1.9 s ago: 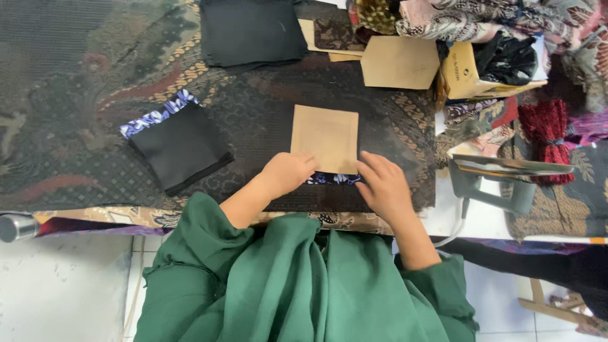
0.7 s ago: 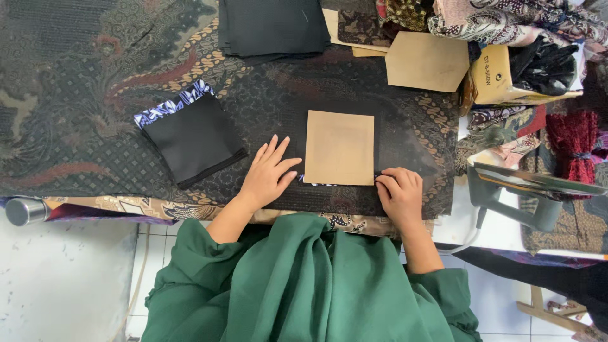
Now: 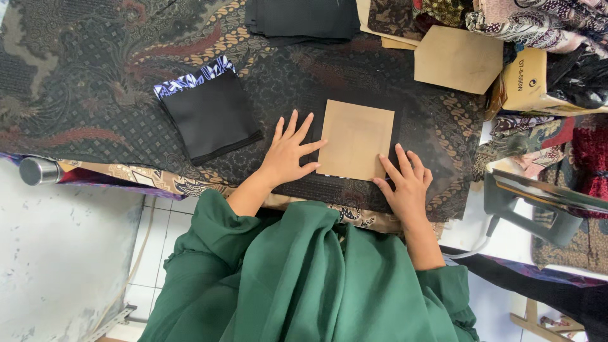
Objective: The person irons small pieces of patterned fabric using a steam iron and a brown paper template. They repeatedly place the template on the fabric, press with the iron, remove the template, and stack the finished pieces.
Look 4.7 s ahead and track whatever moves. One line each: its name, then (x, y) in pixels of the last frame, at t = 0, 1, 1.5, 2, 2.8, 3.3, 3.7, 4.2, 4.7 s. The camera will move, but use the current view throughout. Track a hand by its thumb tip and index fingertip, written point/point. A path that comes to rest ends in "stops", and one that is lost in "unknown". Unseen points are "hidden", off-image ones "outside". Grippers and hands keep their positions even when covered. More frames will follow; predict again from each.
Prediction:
grey steam iron: (540, 204) (540, 204) (540, 204) (540, 204) (540, 204) (540, 204) (540, 204) (540, 204) (428, 202)
left hand: (318, 167)/(327, 143) (319, 167)/(329, 143) (319, 167)/(327, 146) (322, 166)/(326, 148) (356, 179)/(373, 150) (351, 173)/(378, 153) (356, 171)/(393, 151) (350, 172)/(384, 163) (354, 170)/(385, 162)
right hand: (374, 181)/(383, 158) (378, 182)/(388, 162) (377, 183)/(388, 163) (379, 186)/(389, 164) (597, 273)/outside (385, 175)/(398, 166) (381, 176)/(383, 173) (519, 245)/(571, 274) (437, 175)/(456, 166)

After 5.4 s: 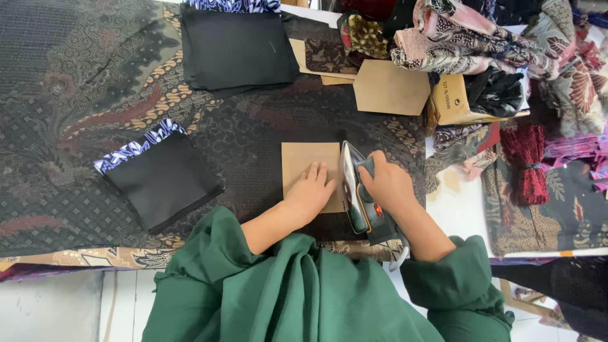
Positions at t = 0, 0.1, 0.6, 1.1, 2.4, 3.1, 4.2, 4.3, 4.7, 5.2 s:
grey steam iron: (367, 195) (366, 191) (361, 189) (360, 197) (361, 142) (338, 134) (329, 145) (328, 146) (332, 145) (348, 138)
left hand: (319, 196)/(329, 179) (316, 199)/(328, 180) (325, 139)/(323, 132) (342, 137)/(339, 134) (326, 211)/(330, 198) (276, 156)/(280, 145) (270, 151)/(265, 156) (268, 151)/(266, 154) (272, 153)/(272, 152) (296, 168)/(288, 164)
right hand: (361, 169)/(373, 160) (358, 164)/(370, 154) (352, 161)/(366, 150) (352, 169)/(367, 158) (324, 131)/(347, 122) (304, 126)/(322, 114) (296, 146)/(311, 133) (296, 147)/(312, 134) (299, 151)/(313, 136) (308, 127)/(329, 116)

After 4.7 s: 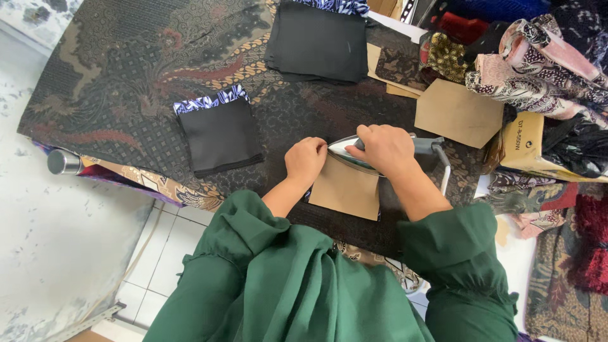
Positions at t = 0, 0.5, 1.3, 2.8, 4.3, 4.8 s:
grey steam iron: (382, 155) (401, 152) (360, 129) (360, 129) (322, 146) (329, 154)
black fabric piece with blue patterned trim: (344, 182) (355, 183) (350, 174) (354, 189) (346, 189) (346, 190)
left hand: (323, 146)/(323, 145) (341, 168)/(334, 162) (317, 190)/(313, 181) (327, 221)/(330, 198) (343, 224)/(373, 206) (359, 234)/(365, 221)
right hand: (349, 149)/(366, 140) (364, 130)/(388, 125) (334, 180)/(329, 160) (373, 240)/(379, 220) (301, 172)/(312, 153) (318, 182)/(323, 170)

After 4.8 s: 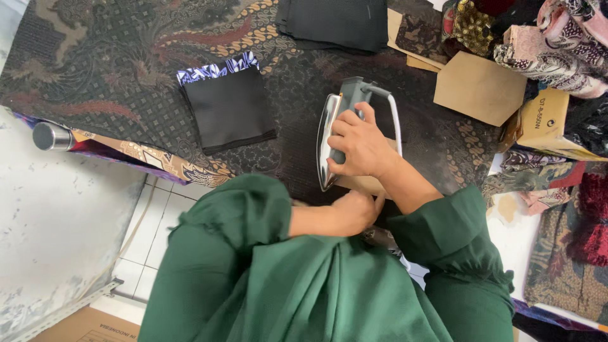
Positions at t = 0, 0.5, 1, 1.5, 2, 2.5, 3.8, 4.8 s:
hexagonal brown paper template: (479, 88) (479, 88) (479, 88) (479, 88) (474, 90) (338, 139) (411, 149) (466, 132)
grey steam iron: (342, 131) (363, 119) (440, 171) (571, 248) stops
black fabric piece with blue patterned trim: (361, 171) (365, 172) (375, 165) (374, 171) (364, 165) stops
left hand: (366, 215)/(373, 202) (325, 199)/(330, 181) (327, 198)/(333, 186) (323, 202)/(331, 191) (317, 197)/(324, 185) (315, 192)/(323, 181) (319, 194)/(325, 181) (343, 151)/(348, 123)
right hand: (331, 162)/(337, 149) (348, 146)/(356, 133) (474, 181)/(474, 180) outside (462, 108)/(463, 83) (327, 176)/(316, 139) (399, 168)/(401, 140) (346, 198)/(356, 166)

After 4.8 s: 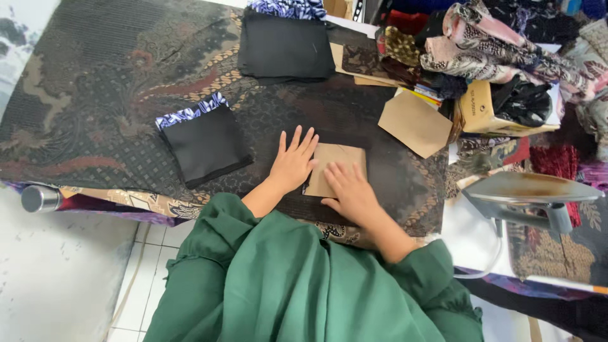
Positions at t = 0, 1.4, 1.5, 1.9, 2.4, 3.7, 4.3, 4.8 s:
square brown paper template: (337, 170) (413, 121) stops
black fabric piece with blue patterned trim: (337, 167) (333, 165) (333, 166) (337, 167) (337, 168) (200, 147) (194, 140) (201, 137)
left hand: (316, 160)/(316, 135) (300, 198)/(305, 186) (301, 197)/(307, 186) (306, 200)/(308, 191) (304, 198)/(307, 192) (157, 131)/(152, 117) (171, 161)/(142, 148) (176, 161)/(153, 152)
right hand: (328, 201)/(330, 170) (369, 210)/(361, 193) (369, 208)/(363, 187) (375, 201)/(377, 187) (368, 207)/(368, 193) (229, 108)/(224, 101) (233, 127)/(240, 126) (238, 133)/(248, 131)

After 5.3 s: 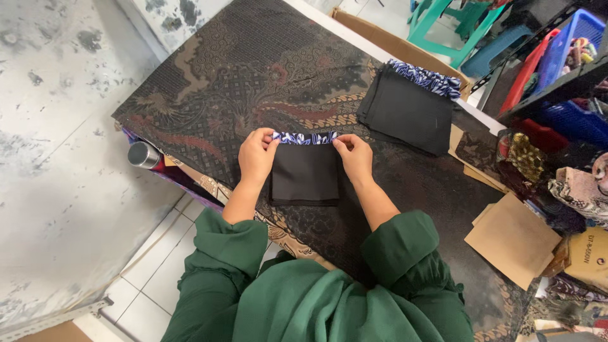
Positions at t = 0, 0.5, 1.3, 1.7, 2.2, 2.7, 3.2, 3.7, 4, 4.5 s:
grey steam iron: outside outside outside outside outside outside outside (477, 313) (477, 316) outside
black fabric piece with blue patterned trim: (411, 107) (411, 107) (411, 107) (411, 107) (399, 114) (395, 113) (412, 211) (406, 231) (400, 228) (464, 205)
left hand: (278, 141)/(271, 133) (275, 140)/(270, 135) (289, 156)/(282, 137) (303, 171)/(286, 136) (408, 152)/(410, 150) (411, 136)/(404, 134) (429, 240)/(425, 229) (413, 231)/(416, 218) (418, 210)/(423, 196) (471, 207)/(476, 200)
right hand: (337, 141)/(339, 140) (336, 139)/(337, 136) (323, 162)/(326, 138) (361, 196)/(383, 166) unknown

